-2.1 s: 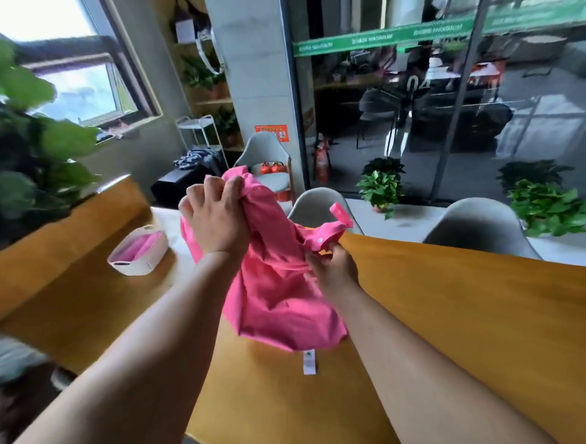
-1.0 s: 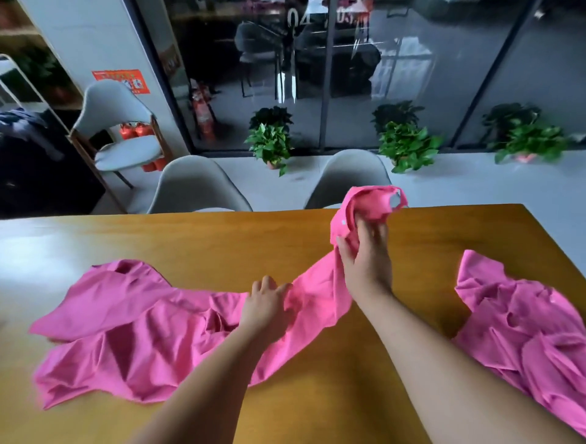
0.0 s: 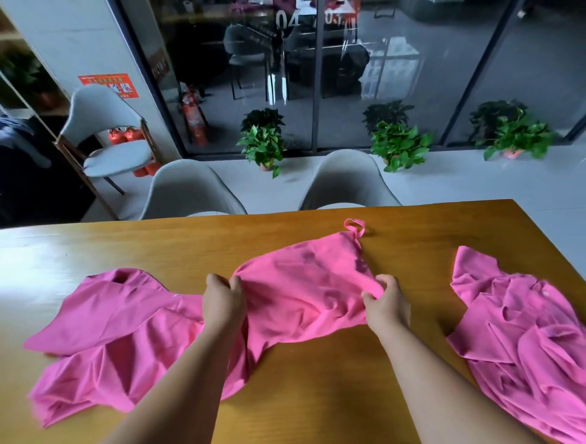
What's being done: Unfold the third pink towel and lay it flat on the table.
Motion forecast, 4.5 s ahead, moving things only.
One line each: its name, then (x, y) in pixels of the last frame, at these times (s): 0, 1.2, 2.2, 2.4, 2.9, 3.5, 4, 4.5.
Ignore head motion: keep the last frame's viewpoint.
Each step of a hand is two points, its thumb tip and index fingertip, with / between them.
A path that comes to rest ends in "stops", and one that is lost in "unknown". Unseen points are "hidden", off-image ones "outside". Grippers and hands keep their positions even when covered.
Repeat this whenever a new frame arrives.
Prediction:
large pink towel: (197, 325) (228, 327) (216, 368) (266, 358) (230, 373) (238, 367) (223, 380) (231, 386)
left hand: (232, 279)/(227, 286) (309, 296)/(299, 308) (273, 327)/(269, 336) (250, 315)/(256, 314) outside (307, 370)/(303, 342) (304, 368)/(298, 333) (312, 359)/(310, 338)
right hand: (367, 292)/(377, 280) (329, 298)/(340, 294) (416, 312)/(408, 308) (411, 297)/(397, 294) (388, 355)/(388, 347) (463, 326)/(452, 325) (414, 356)/(418, 352) (411, 312)/(414, 290)

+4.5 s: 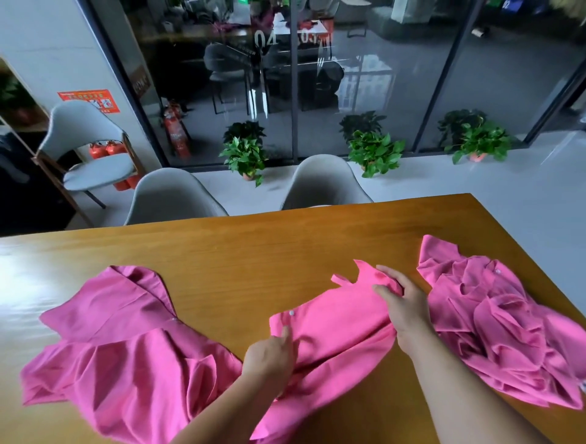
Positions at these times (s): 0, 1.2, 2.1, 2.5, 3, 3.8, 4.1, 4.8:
large pink towel: (215, 366) (226, 305) (235, 303) (235, 313) (242, 323) (255, 341) (259, 345) (264, 341)
left hand: (291, 340)/(289, 322) (288, 301)/(272, 278) (286, 337)/(277, 304) (278, 369)/(272, 341) (319, 372)/(313, 357) (297, 393)/(291, 354) (341, 410)/(342, 367) (355, 399)/(349, 357)
right hand: (376, 288)/(377, 268) (314, 313)/(309, 281) (362, 329)/(353, 326) (321, 348)/(314, 318) (340, 372)/(326, 361) (462, 435)/(438, 423) (436, 430)/(406, 374) (375, 388)/(382, 346)

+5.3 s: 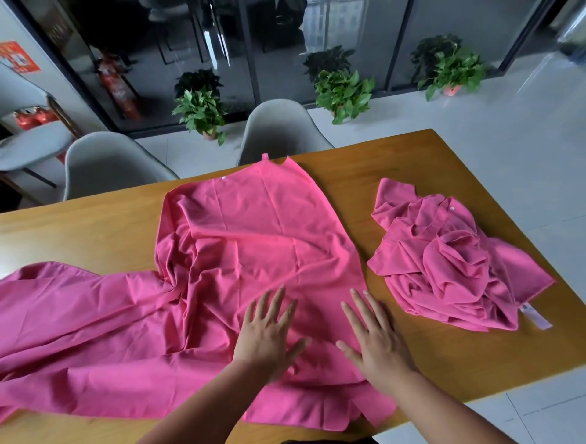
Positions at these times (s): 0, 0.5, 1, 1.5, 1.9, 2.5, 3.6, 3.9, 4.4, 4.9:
large pink towel: (215, 307) (230, 286) (223, 285) (146, 319) (143, 310) (68, 333) outside outside (4, 345) (24, 348)
left hand: (308, 338)/(293, 302) (241, 302)/(226, 274) (113, 338)/(91, 316) (2, 404)/(4, 397) outside outside outside outside outside outside
right hand: (339, 340)/(347, 304) (307, 262)/(328, 242) (142, 336)/(144, 297) (21, 417)/(68, 400) (10, 398)/(15, 385) outside outside outside outside outside

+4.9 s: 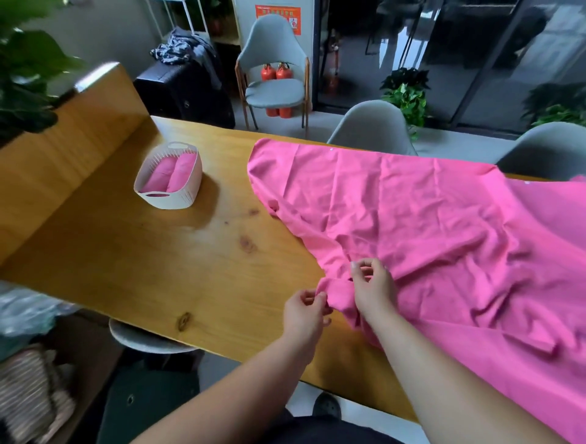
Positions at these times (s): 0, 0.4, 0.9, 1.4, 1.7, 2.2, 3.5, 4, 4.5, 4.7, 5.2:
large pink towel: (449, 261) (468, 270) (488, 273) (475, 268) (434, 263) (384, 253) (335, 192) (332, 185) (330, 218) (330, 235) (369, 266)
left hand: (324, 295)/(324, 298) (325, 290)/(327, 288) (338, 273)/(340, 270) (280, 275)/(268, 274) (218, 278)/(214, 256) (221, 322)/(211, 290) (265, 178)/(258, 162) (253, 170)/(247, 154) (223, 232)/(218, 214) (211, 258)/(204, 238) (213, 287)/(202, 267)
right hand: (352, 265)/(355, 267) (375, 271)/(370, 270) (425, 266)/(418, 267) (424, 258)/(418, 257) (334, 310)/(335, 312) (274, 325)/(275, 307) (258, 190)/(273, 172) (261, 182)/(275, 168) (242, 246)/(253, 222) (248, 267)/(261, 244) (285, 310)/(302, 290)

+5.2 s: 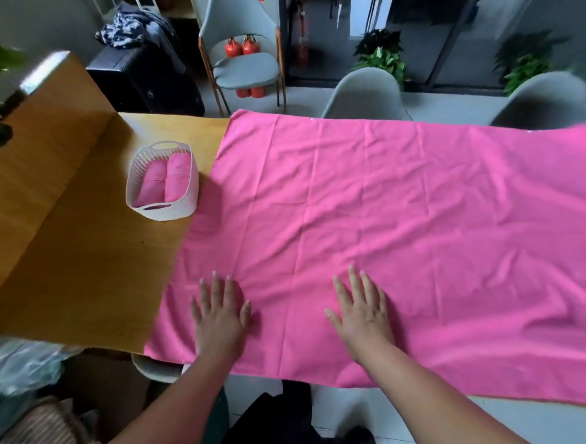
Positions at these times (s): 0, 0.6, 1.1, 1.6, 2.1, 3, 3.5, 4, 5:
large pink towel: (412, 252) (381, 240) (389, 234) (406, 245) (389, 238) (390, 225) (399, 228) (397, 245) (387, 229)
left hand: (247, 300)/(227, 279) (448, 365)/(427, 320) (532, 333)/(503, 302) outside/(574, 277) outside outside outside outside outside
right hand: (329, 311)/(340, 285) (510, 380)/(534, 349) outside outside outside outside outside outside outside

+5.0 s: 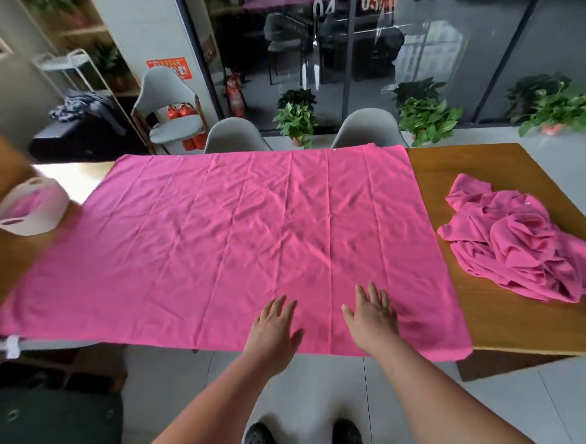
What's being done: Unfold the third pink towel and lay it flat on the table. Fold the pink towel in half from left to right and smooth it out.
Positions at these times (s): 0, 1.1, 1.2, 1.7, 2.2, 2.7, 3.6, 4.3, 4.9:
large pink towel: (256, 238) (256, 238) (256, 238) (256, 238) (256, 238) (256, 238) (112, 221) (95, 207) (105, 210)
left hand: (301, 326)/(293, 295) (78, 294)/(72, 271) (70, 288)/(65, 266) (45, 261)/(52, 245) (59, 224)/(70, 211) (43, 227)/(55, 216) (67, 218)/(78, 210) (65, 189)/(78, 179) (79, 158)/(82, 149)
right hand: (344, 304)/(360, 283) (73, 278)/(98, 255) (63, 270)/(88, 249) (56, 256)/(72, 240) (56, 244)/(66, 235) (40, 243)/(52, 233) (43, 245)/(49, 236) (42, 223)/(44, 212) (50, 192)/(58, 174)

